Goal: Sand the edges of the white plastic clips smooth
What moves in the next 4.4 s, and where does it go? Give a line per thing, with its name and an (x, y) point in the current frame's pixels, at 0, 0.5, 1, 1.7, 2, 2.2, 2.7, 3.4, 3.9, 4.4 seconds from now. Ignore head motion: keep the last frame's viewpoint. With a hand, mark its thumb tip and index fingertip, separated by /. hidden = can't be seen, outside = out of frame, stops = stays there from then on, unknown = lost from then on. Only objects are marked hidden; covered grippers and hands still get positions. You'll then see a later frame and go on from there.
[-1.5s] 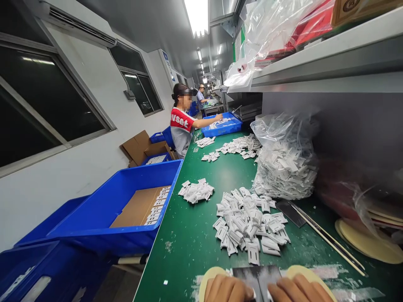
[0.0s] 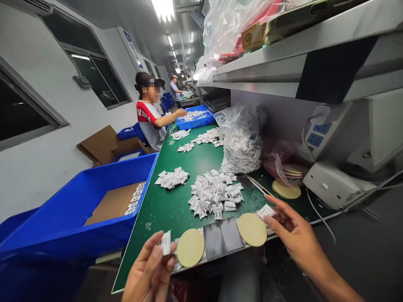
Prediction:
white plastic clip: (166, 243) (188, 255) (185, 232) (187, 226) (210, 238) (208, 223) (205, 237) hidden hidden hidden
white plastic clip: (265, 213) (255, 234) (254, 207) (258, 203) (229, 227) (228, 212) (231, 216) hidden hidden hidden
left hand: (160, 249)/(162, 235) (193, 244)/(191, 244) (190, 231)/(187, 231) (195, 234)/(190, 233) (220, 239)/(213, 232) (212, 229)/(209, 225) (210, 232)/(204, 226) (214, 225)/(210, 189) (209, 218)/(207, 187) (186, 182)/(187, 173)
right hand: (268, 218)/(265, 204) (254, 219)/(247, 214) (254, 208)/(248, 206) (255, 213)/(249, 209) (230, 225)/(223, 222) (232, 217)/(224, 216) (230, 215)/(224, 212) (219, 201)/(220, 180) (215, 201)/(216, 181) (198, 182)/(203, 173)

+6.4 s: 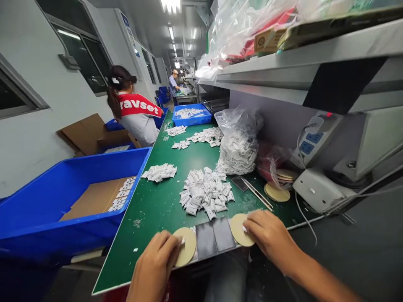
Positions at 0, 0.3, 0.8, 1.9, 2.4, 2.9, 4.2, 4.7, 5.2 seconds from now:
white plastic clip: (182, 241) (177, 256) (163, 250) (189, 228) (205, 233) (208, 244) (207, 231) (184, 234) (158, 283)
white plastic clip: (245, 227) (248, 237) (260, 222) (239, 217) (221, 233) (218, 241) (219, 229) (240, 219) (264, 251)
left hand: (179, 243)/(180, 247) (179, 246)/(178, 249) (171, 247)/(172, 235) (183, 247)/(185, 246) (200, 247)/(205, 244) (206, 239)/(211, 237) (203, 247)/(207, 247) (181, 249)/(181, 245) (161, 278)/(162, 274)
right hand: (247, 225)/(245, 230) (245, 222)/(245, 229) (260, 223)/(249, 215) (247, 227)/(248, 234) (230, 236)/(228, 242) (222, 231)/(222, 240) (226, 238)/(221, 240) (247, 226)/(244, 227) (268, 257)/(262, 242)

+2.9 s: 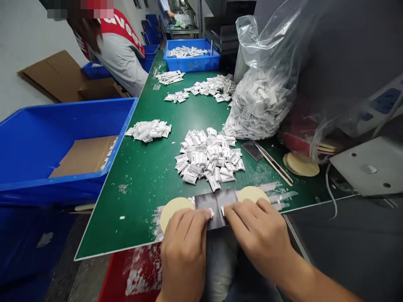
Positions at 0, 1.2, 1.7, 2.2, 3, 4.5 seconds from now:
white plastic clip: (210, 213) (209, 198) (180, 199) (146, 257) (167, 191) (203, 194)
white plastic clip: (224, 211) (224, 196) (251, 185) (280, 223) (265, 172) (231, 191)
left hand: (208, 207)/(213, 205) (204, 215)/(209, 215) (175, 216)/(176, 210) (147, 257)/(152, 242) (174, 195)/(168, 192) (207, 205)/(200, 200)
right hand: (229, 200)/(227, 208) (233, 207)/(226, 208) (260, 194)/(255, 194) (286, 231)/(278, 213) (260, 181)/(255, 179) (233, 203)/(228, 200)

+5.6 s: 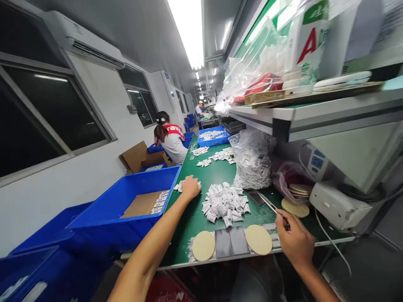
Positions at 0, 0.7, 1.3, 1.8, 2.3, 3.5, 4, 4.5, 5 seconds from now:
white plastic clip: hidden hidden hidden (196, 262) (210, 249) (196, 233) (190, 237) (185, 241) (205, 239)
white plastic clip: hidden hidden hidden hidden hidden (260, 217) (269, 218) (266, 223) (259, 232)
right hand: (280, 218)/(278, 212) (279, 217)/(279, 213) (270, 212)/(275, 206) (273, 214)/(279, 208) (274, 214)/(277, 212) (258, 219)/(257, 214) (272, 223)/(267, 212) (269, 226)/(262, 218) (263, 232)/(259, 231)

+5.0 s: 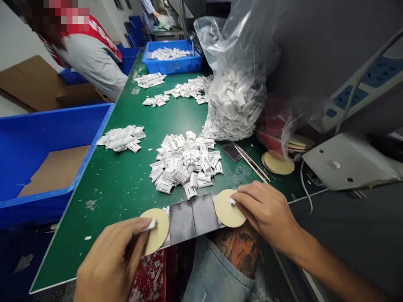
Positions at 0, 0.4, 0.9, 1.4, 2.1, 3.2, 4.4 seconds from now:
white plastic clip: (150, 225) (152, 218) (151, 238) (119, 236) (153, 223) (155, 213) (186, 216)
white plastic clip: (233, 200) (227, 193) (232, 215) (241, 194) (229, 201) (223, 196) (194, 214)
left hand: (148, 235)/(149, 226) (147, 242)/(147, 234) (153, 240)/(153, 232) (117, 239)/(112, 227) (150, 231)/(144, 225) (148, 234)/(149, 231) (178, 220)/(184, 223)
right hand: (239, 200)/(232, 199) (236, 204)/(232, 203) (235, 206)/(230, 205) (249, 189)/(241, 185) (235, 201)/(228, 197) (235, 206)/(232, 203) (203, 211)/(199, 210)

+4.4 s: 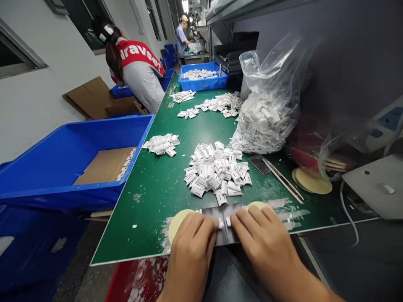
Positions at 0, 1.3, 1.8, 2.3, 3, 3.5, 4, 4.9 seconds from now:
white plastic clip: (220, 223) (220, 227) (192, 261) (152, 254) (180, 224) (184, 224) (178, 228) hidden
white plastic clip: (229, 221) (232, 229) (262, 234) (290, 223) (268, 202) (266, 217) (262, 224) hidden
left hand: (212, 226)/(218, 229) (213, 226)/(219, 228) (185, 258)/(185, 262) (121, 257)/(148, 235) (187, 229)/(183, 226) (182, 226)/(188, 224) (183, 220)/(178, 218) (187, 158)/(185, 158)
right hand: (240, 220)/(232, 219) (239, 221)/(230, 221) (273, 229)/(262, 229) (295, 219)/(279, 212) (266, 203)/(263, 202) (274, 218)/(268, 224) (262, 207)/(262, 206) (247, 174)/(242, 159)

